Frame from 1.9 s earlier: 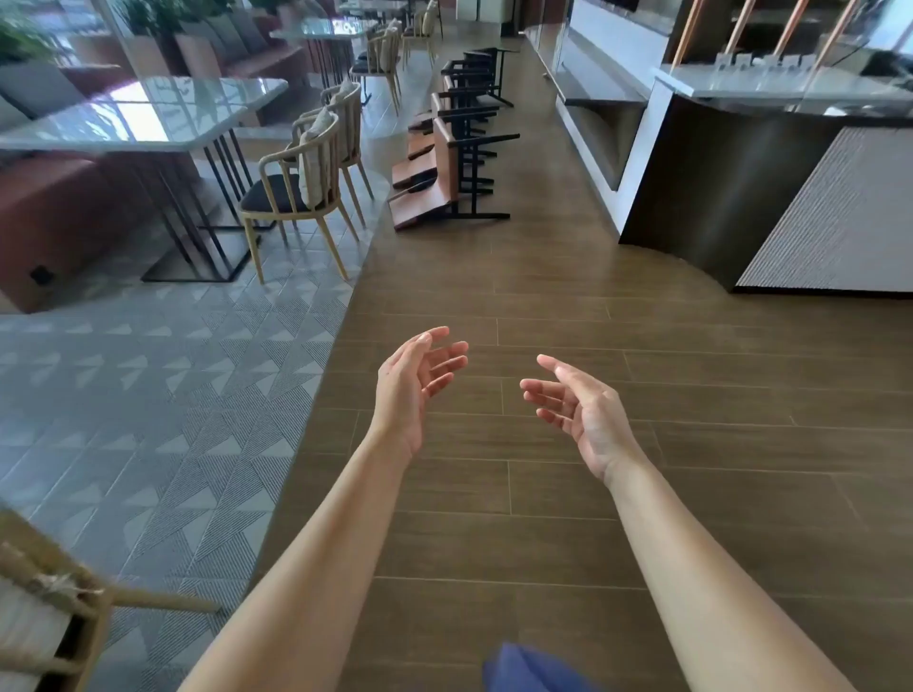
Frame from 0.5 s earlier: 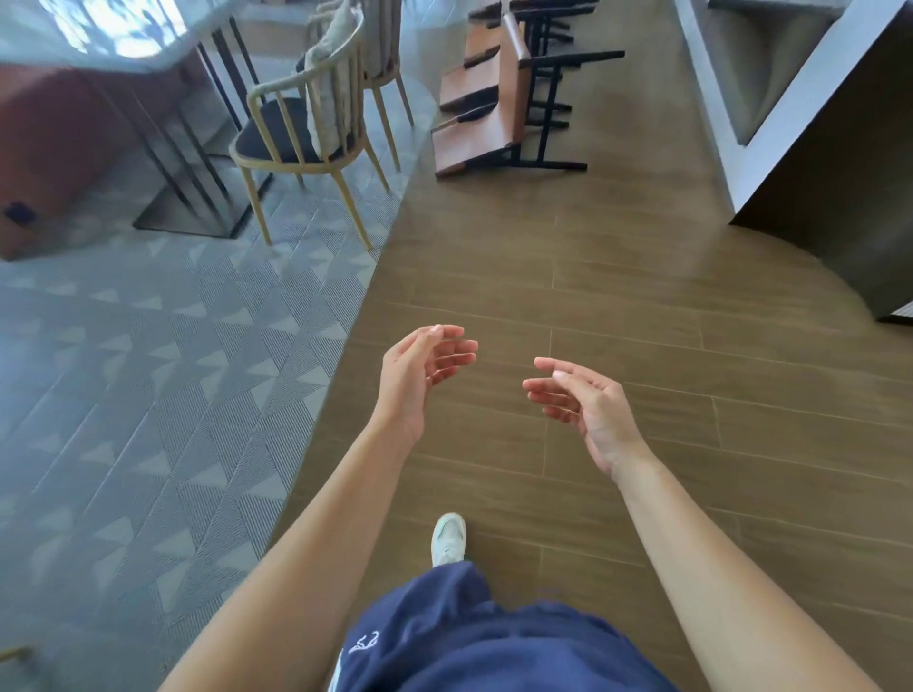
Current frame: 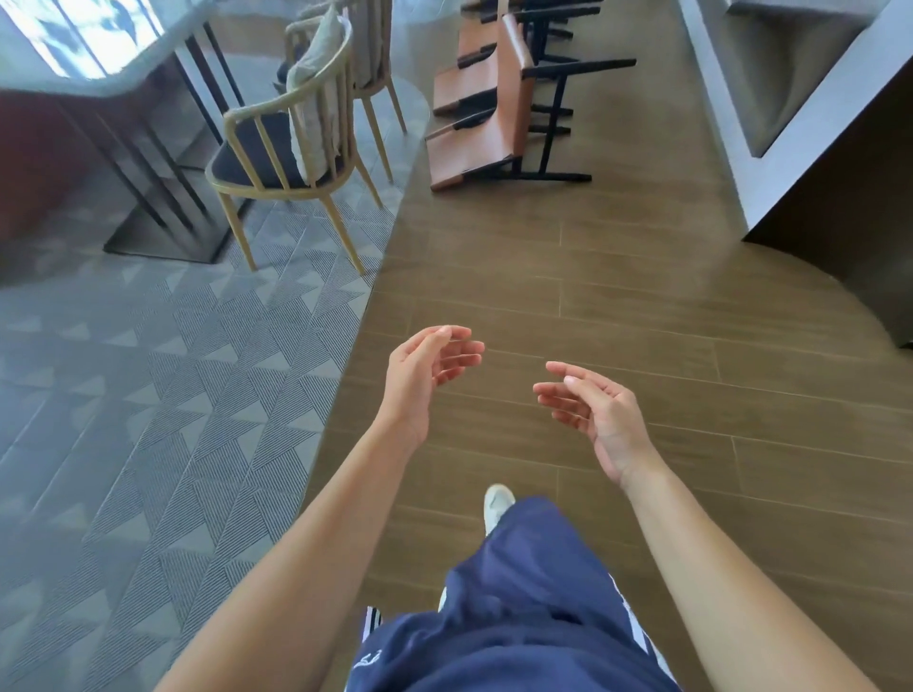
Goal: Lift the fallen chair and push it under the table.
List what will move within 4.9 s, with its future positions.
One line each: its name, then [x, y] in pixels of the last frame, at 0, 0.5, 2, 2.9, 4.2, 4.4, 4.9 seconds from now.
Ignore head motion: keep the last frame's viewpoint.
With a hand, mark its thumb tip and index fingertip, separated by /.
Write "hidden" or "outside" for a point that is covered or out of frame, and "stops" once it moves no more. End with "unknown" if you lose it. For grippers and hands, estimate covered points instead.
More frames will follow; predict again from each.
left hand: [445, 329]/[468, 329] [469, 173]/[485, 172] [458, 14]/[465, 11] outside [430, 68]/[433, 66] [428, 98]/[431, 94] [427, 143]/[429, 142]
right hand: [563, 375]/[545, 362] [560, 213]/[546, 203] [522, 40]/[512, 35] [475, 1]/outside [460, 75]/[454, 69] [452, 103]/[447, 100] [439, 151]/[433, 151]

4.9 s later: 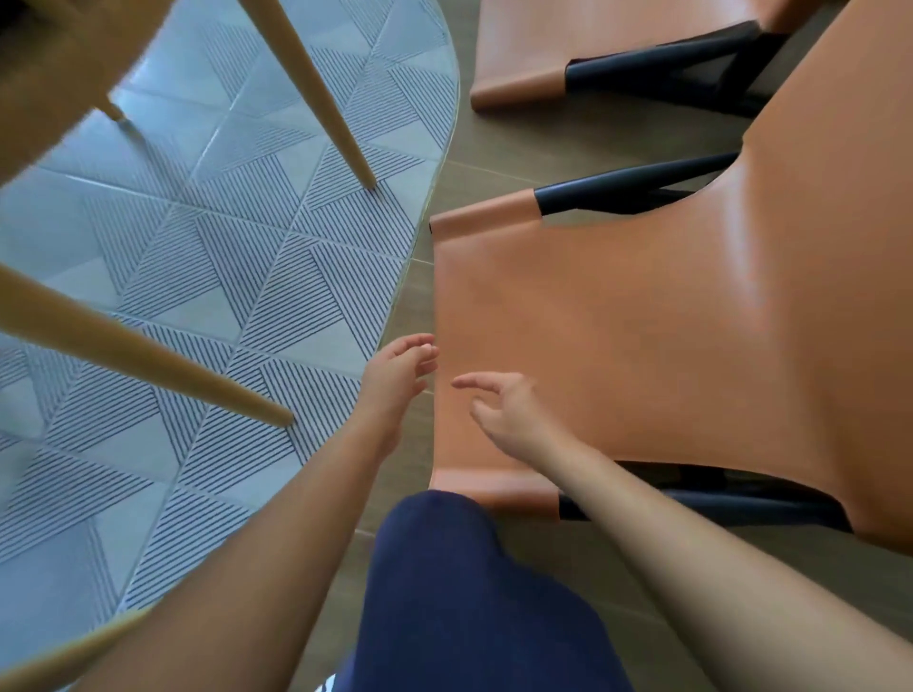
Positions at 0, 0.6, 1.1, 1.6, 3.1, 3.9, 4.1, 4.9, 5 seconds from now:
tan leather chair with black frame: [770, 321] [770, 321] [710, 316] [729, 314] outside hidden hidden hidden hidden
left hand: [428, 351]/[438, 338] [423, 353]/[427, 340] [435, 347]/[440, 345] [426, 346]/[437, 333] [643, 231]/[673, 182] unknown
right hand: [475, 400]/[450, 382] [431, 404]/[416, 393] [425, 416]/[425, 409] [415, 403]/[407, 393] [662, 434]/[616, 410] unknown

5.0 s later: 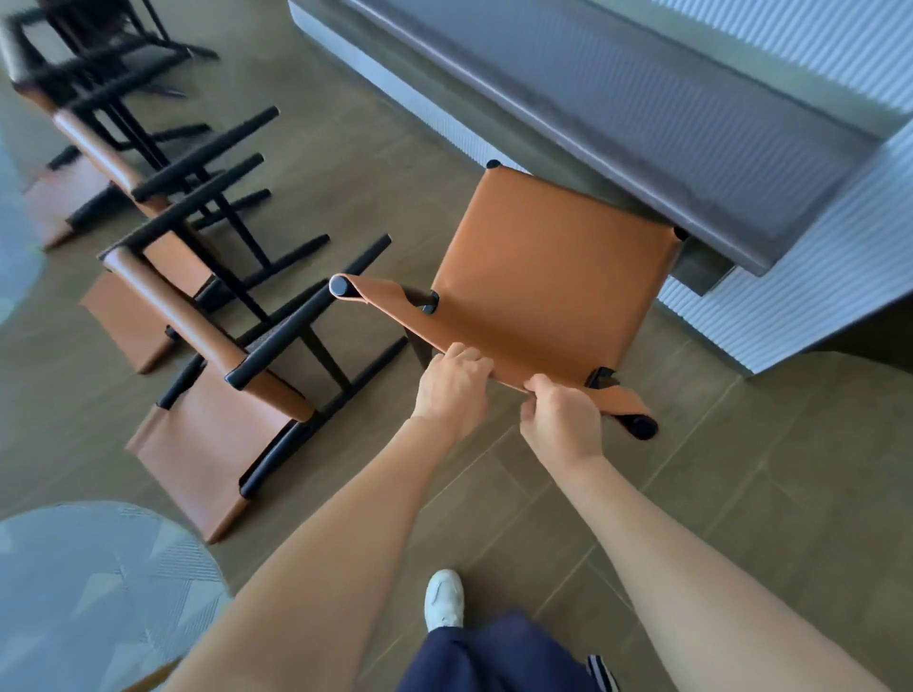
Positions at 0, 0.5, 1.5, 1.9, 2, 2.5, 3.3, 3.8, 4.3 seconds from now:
tan leather chair with black frame: [521, 325] [530, 307] [551, 269] [551, 263] [550, 266] [548, 272] [553, 267] [547, 266] [573, 247]
left hand: [476, 383]/[486, 372] [506, 314]/[508, 329] [538, 245]/[559, 232] [520, 208]/[527, 202] [510, 200]/[506, 205] [510, 183]/[499, 204] [509, 169]/[514, 172] [506, 158]/[513, 145] [531, 120]/[539, 107]
right hand: [532, 407]/[530, 393] [554, 340]/[558, 329] [598, 246]/[595, 246] [635, 251]/[642, 242] [642, 263]/[652, 261] [609, 231]/[611, 254] [628, 228]/[636, 221] [625, 214]/[632, 208] [628, 182]/[638, 174]

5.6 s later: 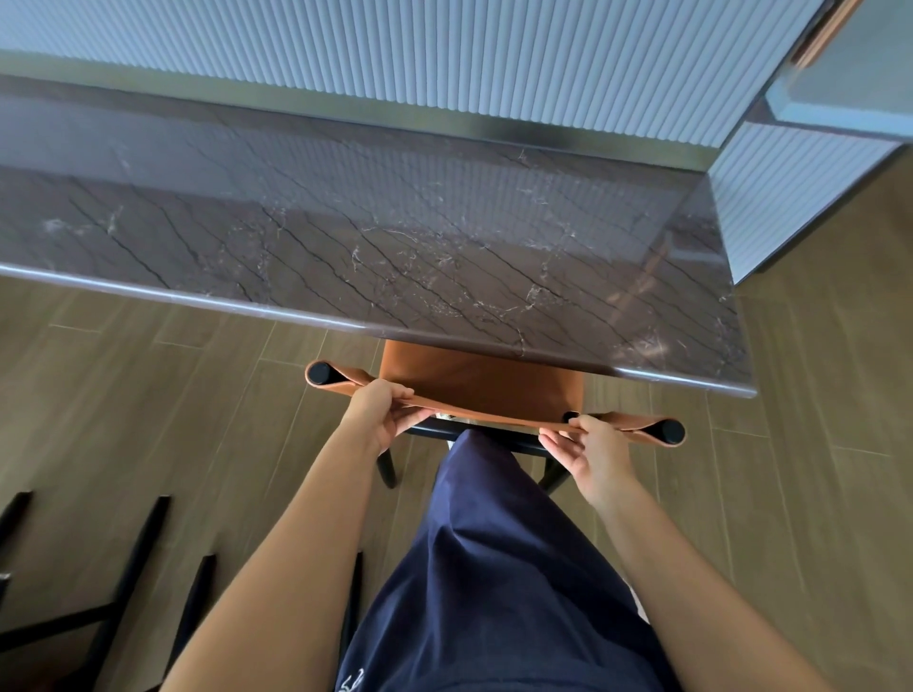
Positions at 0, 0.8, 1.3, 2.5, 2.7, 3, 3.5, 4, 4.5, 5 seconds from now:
left hand: [408, 402]/[410, 393] [389, 410]/[403, 406] [410, 624]/[410, 591] outside unknown
right hand: [566, 424]/[560, 421] [559, 428]/[530, 437] [542, 523]/[518, 535] outside outside outside unknown

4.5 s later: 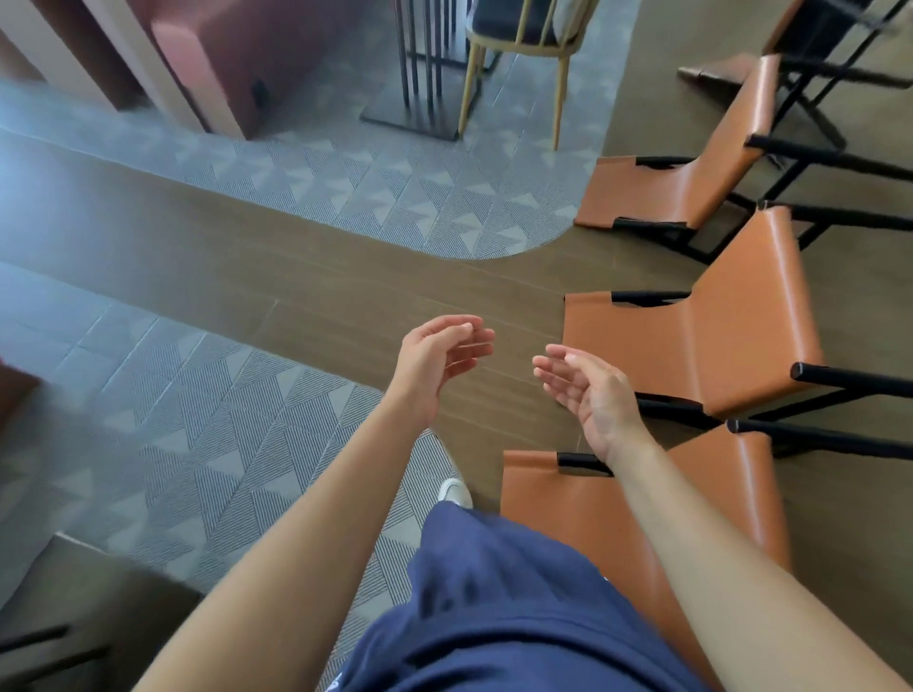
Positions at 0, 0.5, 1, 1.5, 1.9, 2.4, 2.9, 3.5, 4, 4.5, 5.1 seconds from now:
tan leather chair with black frame: [663, 535] [663, 535] [663, 535] [663, 535] [663, 535] [663, 535] [663, 535] [663, 535] [652, 546] [655, 547] [699, 543]
left hand: [470, 330]/[484, 322] [540, 257]/[554, 255] [603, 284]/[616, 289] [600, 399]/[611, 409] [570, 468]/[578, 479] [532, 491]/[537, 497] [516, 512]/[523, 516] [499, 498]/[520, 509] [507, 498]/[526, 513] [508, 497]/[526, 513] [535, 488]/[556, 506]
right hand: [568, 355]/[546, 348] [618, 295]/[602, 284] [646, 352]/[639, 335] [625, 501]/[629, 485] [574, 575]/[580, 561] [534, 556]/[540, 546] [528, 544]/[532, 534] [497, 518]/[521, 520] [498, 532]/[522, 526] [499, 535]/[523, 522] [528, 537]/[552, 516]

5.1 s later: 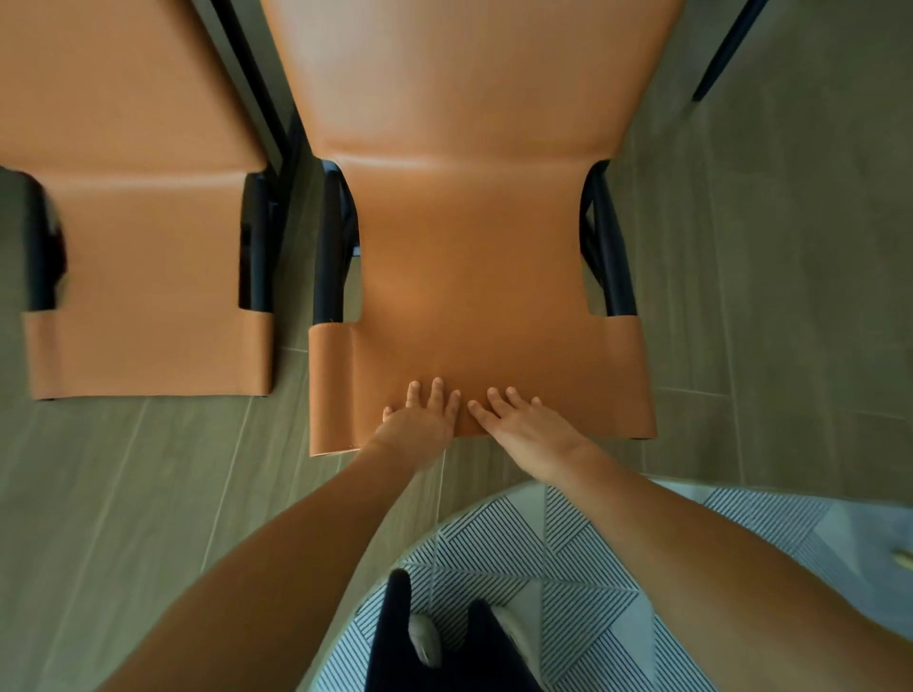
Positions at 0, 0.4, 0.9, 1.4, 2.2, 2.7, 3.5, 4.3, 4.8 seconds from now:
tan leather chair with black frame: [468, 164] [464, 24] outside outside outside outside outside outside outside
left hand: [429, 427]/[453, 385] [394, 315]/[449, 268] [385, 5]/outside outside outside outside outside outside outside
right hand: [517, 431]/[472, 392] [539, 312]/[475, 270] outside outside outside outside outside outside outside

